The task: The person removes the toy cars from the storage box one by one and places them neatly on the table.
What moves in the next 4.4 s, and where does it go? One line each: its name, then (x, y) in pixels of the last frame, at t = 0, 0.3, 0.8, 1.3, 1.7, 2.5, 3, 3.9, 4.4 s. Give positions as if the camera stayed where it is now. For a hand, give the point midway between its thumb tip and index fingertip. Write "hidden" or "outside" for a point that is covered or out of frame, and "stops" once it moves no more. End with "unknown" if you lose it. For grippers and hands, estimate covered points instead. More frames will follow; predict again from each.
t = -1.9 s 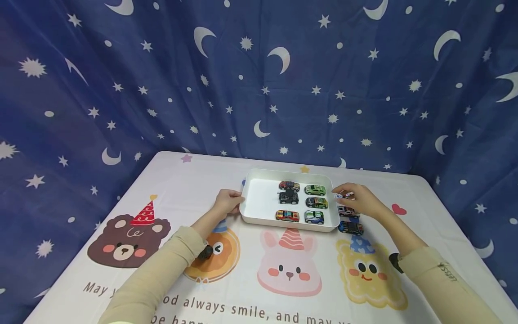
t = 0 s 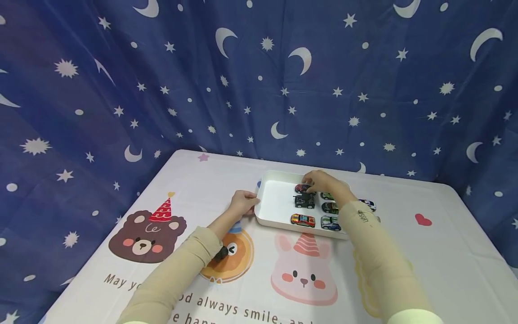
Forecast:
red and black toy car: (304, 189) (304, 188) (305, 187) (306, 185) (310, 185) (324, 200) (348, 205) (382, 214) (393, 213)
right hand: (303, 189) (304, 191) (305, 190) (306, 187) (308, 189) (320, 201) (343, 205) (379, 213) (390, 212)

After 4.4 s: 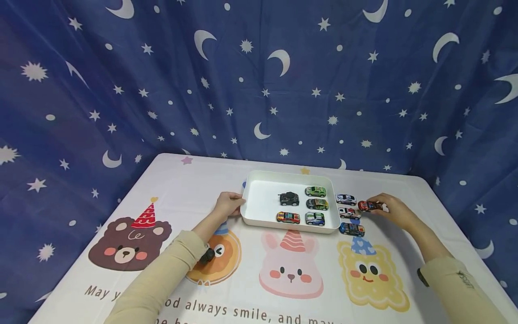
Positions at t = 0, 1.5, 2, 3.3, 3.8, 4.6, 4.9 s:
right hand: (368, 206) (364, 197) (351, 196) (313, 189) (300, 189) (288, 197) (286, 199)

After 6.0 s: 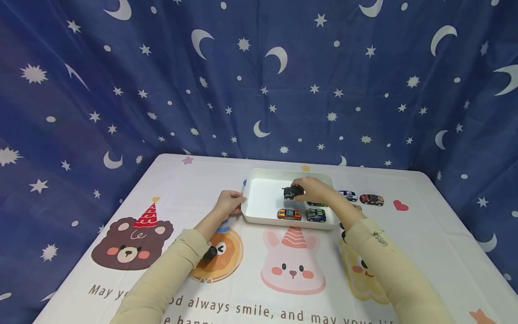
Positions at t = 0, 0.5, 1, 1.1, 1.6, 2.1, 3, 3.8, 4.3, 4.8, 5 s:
black armored toy car: (293, 192) (296, 193) (307, 195) (310, 196) (328, 199) (353, 211) (376, 214) stops
right hand: (291, 194) (294, 195) (306, 197) (308, 197) (325, 201) (351, 213) (375, 215) (375, 210) stops

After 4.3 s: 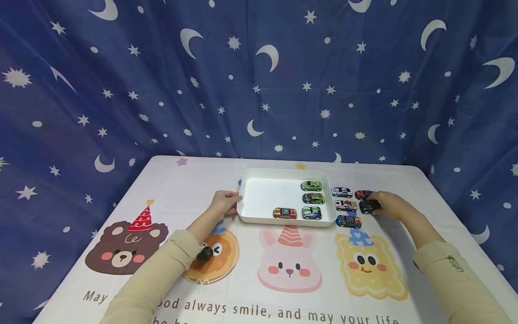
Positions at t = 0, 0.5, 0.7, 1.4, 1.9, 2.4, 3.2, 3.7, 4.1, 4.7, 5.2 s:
right hand: (369, 207) (370, 207) (368, 205) (347, 199) (323, 198) (303, 198) (284, 210) (282, 213) (283, 214) (282, 211) (283, 206)

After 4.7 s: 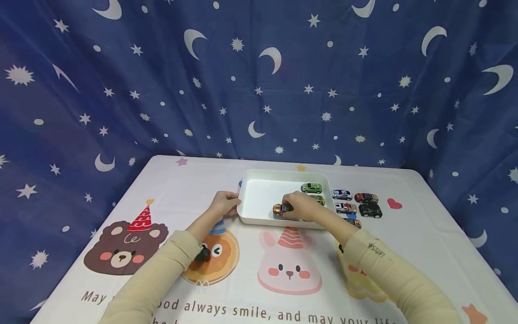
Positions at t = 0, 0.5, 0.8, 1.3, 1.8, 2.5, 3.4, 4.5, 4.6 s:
orange toy car: (283, 209) (286, 206) (291, 206) (303, 213) (325, 216) (358, 223) (376, 225) stops
right hand: (283, 212) (283, 208) (288, 209) (299, 215) (322, 220) (353, 225) (375, 226) (345, 199) (337, 195)

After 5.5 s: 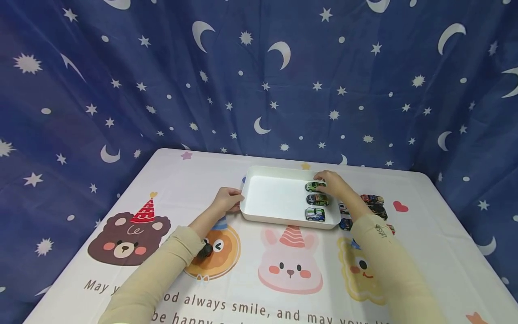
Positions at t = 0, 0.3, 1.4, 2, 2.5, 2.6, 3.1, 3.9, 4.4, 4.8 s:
light green toy car: (316, 186) (315, 187) (315, 184) (315, 183) (319, 184) (319, 185) (328, 194) (360, 202) (382, 202) (391, 199)
right hand: (314, 184) (317, 186) (315, 185) (315, 183) (319, 185) (320, 186) (328, 194) (358, 202) (381, 204) (391, 200)

